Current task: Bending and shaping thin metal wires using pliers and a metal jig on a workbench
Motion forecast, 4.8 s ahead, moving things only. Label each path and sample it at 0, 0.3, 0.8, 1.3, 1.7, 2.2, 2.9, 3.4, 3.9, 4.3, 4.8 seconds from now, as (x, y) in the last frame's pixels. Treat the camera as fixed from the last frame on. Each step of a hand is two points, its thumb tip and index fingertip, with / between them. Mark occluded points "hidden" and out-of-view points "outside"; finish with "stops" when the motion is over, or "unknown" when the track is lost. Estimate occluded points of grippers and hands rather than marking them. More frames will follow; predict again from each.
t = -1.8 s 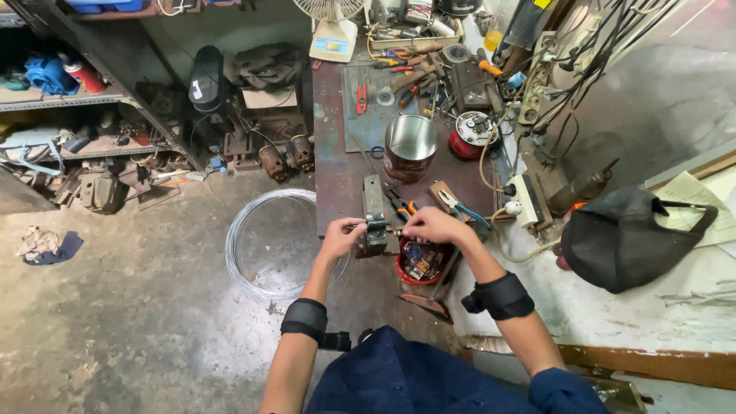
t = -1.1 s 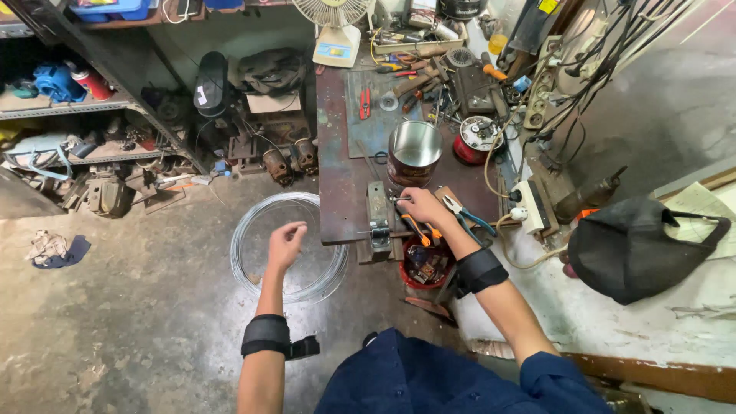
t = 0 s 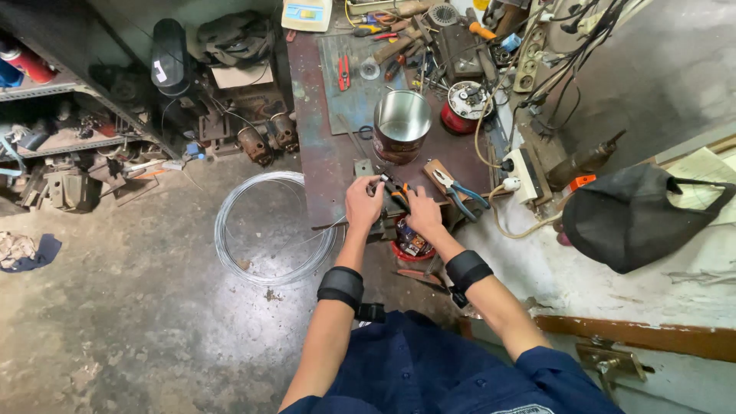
orange and black handled cutters: (397, 194) (399, 191) (410, 204) (404, 206) (403, 211) (400, 210) (396, 214) (393, 205) (406, 196) stops
left hand: (383, 183)/(380, 177) (378, 184)/(375, 180) (372, 181)/(371, 178) stops
right hand: (409, 215)/(410, 192) (409, 208)/(414, 198) (418, 220)/(418, 213) (414, 221)/(413, 216) (407, 216)/(408, 218) (406, 209)/(402, 210) (401, 212)/(394, 214) (391, 218)/(397, 223) (408, 210)/(416, 200) (408, 204)/(427, 193) (409, 206)/(424, 187)

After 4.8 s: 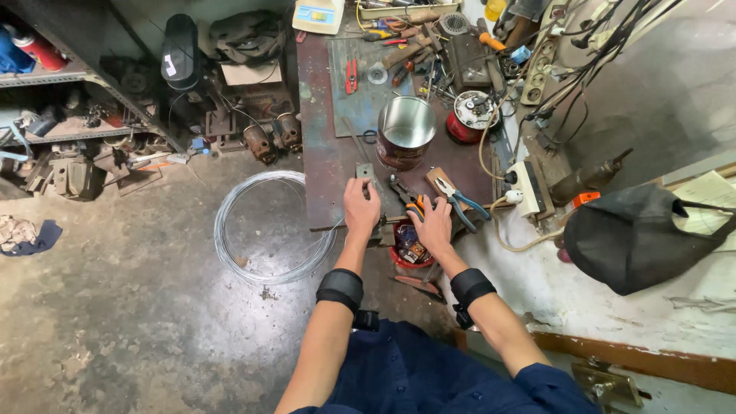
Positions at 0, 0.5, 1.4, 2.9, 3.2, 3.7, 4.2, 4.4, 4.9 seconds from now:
orange and black handled cutters: (409, 199) (423, 192) stops
long thin metal wire: (328, 233) (325, 234) (302, 232) (284, 193) (280, 199) (291, 163) (280, 190) (284, 185) (288, 150)
left hand: (370, 185)/(369, 181) (370, 185)/(369, 180) (344, 184)/(345, 176) (362, 173)/(364, 169) (362, 175)/(364, 172) (370, 181)/(367, 169) (361, 173)/(366, 172) (365, 175)/(364, 168) (367, 181)/(359, 165)
right hand: (409, 213)/(425, 195) (401, 209)/(411, 187) (395, 214)/(406, 185) stops

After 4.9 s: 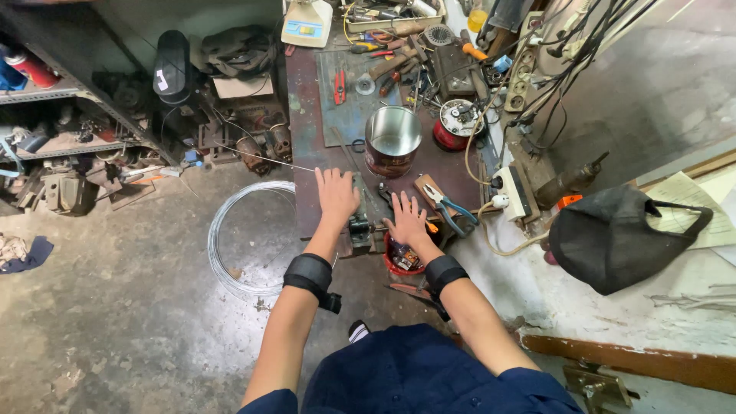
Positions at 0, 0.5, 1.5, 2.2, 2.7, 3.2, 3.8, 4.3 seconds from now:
long thin metal wire: (275, 161) (290, 159) stops
left hand: (356, 190)/(347, 174) (372, 202)/(364, 180) (373, 194)/(369, 187) (374, 195)/(371, 190) (374, 196)/(370, 191) (385, 203)/(386, 189) (382, 202)/(383, 193) (381, 198)/(380, 189)
right hand: (384, 220)/(394, 193) (383, 221)/(394, 193) (378, 192)/(381, 178) (376, 194)/(376, 189) (384, 191)/(385, 189) (392, 191)/(396, 191) (384, 201)/(389, 196) (384, 199)/(385, 187)

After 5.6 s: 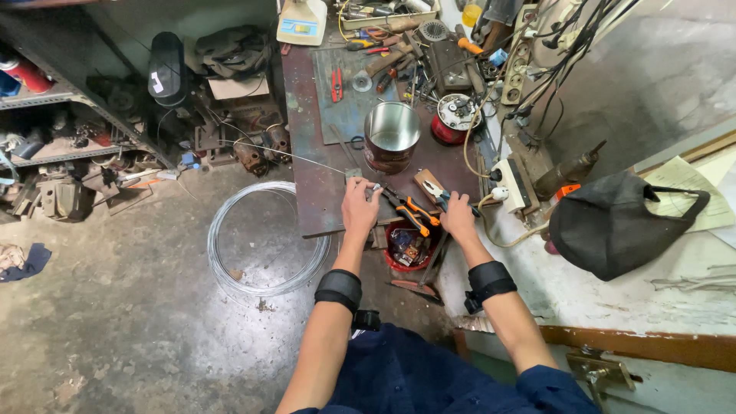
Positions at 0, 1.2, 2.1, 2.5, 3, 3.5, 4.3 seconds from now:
blue handled pliers: (443, 198) (406, 194) (402, 194) stops
right hand: (443, 215)/(454, 195) (410, 213)/(411, 186) (403, 211)/(408, 184) (401, 209)/(408, 192) (408, 209)/(407, 188) (404, 209)/(406, 183) (403, 208)/(405, 190)

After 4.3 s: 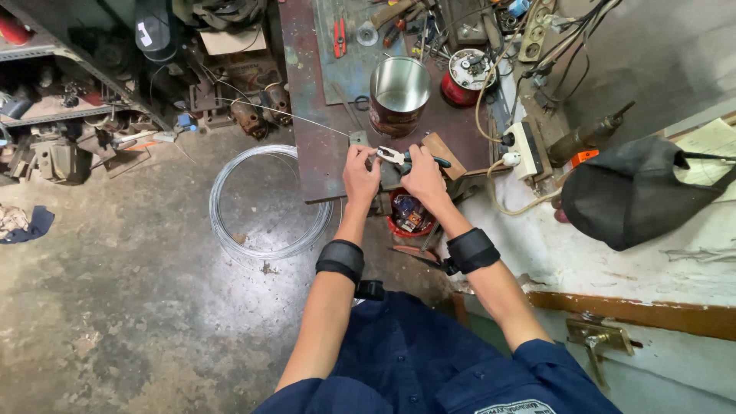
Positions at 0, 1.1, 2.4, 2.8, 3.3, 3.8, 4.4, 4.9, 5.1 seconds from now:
blue handled pliers: (404, 160) (412, 159) (410, 158) (408, 159) (406, 159) (406, 157) (403, 157) (443, 158) (447, 162)
right hand: (409, 172)/(412, 153) (412, 162)/(417, 148) (411, 168)/(415, 149) (415, 170)/(413, 145) (409, 167)/(412, 151) (412, 171)/(408, 147) (405, 169)/(406, 145) (437, 170)/(448, 151) (440, 173)/(454, 153)

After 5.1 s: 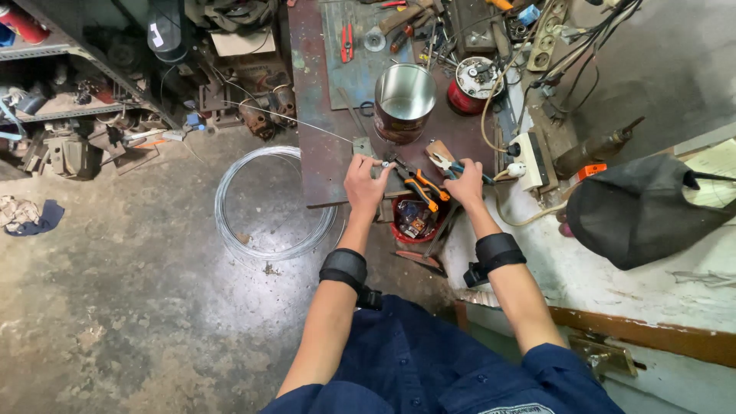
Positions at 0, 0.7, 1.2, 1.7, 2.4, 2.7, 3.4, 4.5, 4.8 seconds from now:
blue handled pliers: (453, 170) (451, 162) (477, 181) stops
small metal piece: (386, 164) (384, 161) (388, 164) (408, 118) hidden hidden hidden hidden hidden
left hand: (393, 166)/(378, 166) (392, 163)/(379, 163) (386, 171)/(382, 164) (394, 171)/(363, 136) (392, 168)/(349, 132) (391, 172)/(360, 135) (387, 167)/(370, 143) (388, 166)/(380, 151) (389, 167)/(383, 154)
right hand: (446, 181)/(461, 162) (441, 175)/(460, 154) (385, 169)/(388, 160) (405, 121)/(408, 113) (386, 114)/(397, 122) (378, 141)/(404, 127) (383, 140)/(397, 133) (417, 185)/(430, 154) (419, 182)/(430, 158)

